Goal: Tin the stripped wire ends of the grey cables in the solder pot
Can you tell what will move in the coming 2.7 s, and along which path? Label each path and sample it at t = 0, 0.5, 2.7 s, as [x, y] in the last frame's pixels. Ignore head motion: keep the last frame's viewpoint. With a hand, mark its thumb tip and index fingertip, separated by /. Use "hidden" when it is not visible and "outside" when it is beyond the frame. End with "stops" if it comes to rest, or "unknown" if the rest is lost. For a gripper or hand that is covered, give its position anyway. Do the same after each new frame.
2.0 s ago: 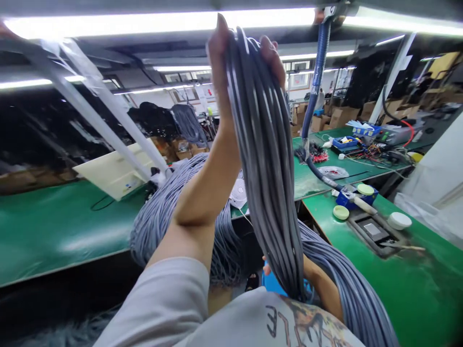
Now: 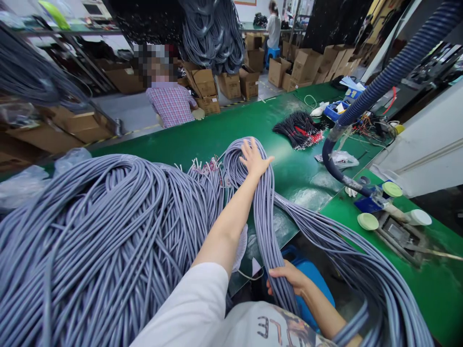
bundle of grey cables: [265, 212] [277, 215] [338, 232]
left hand: [272, 156]/[252, 141] [288, 171]/[280, 161] [274, 160]/[286, 165]
right hand: [272, 272]/[270, 269] [281, 248]/[278, 249] outside

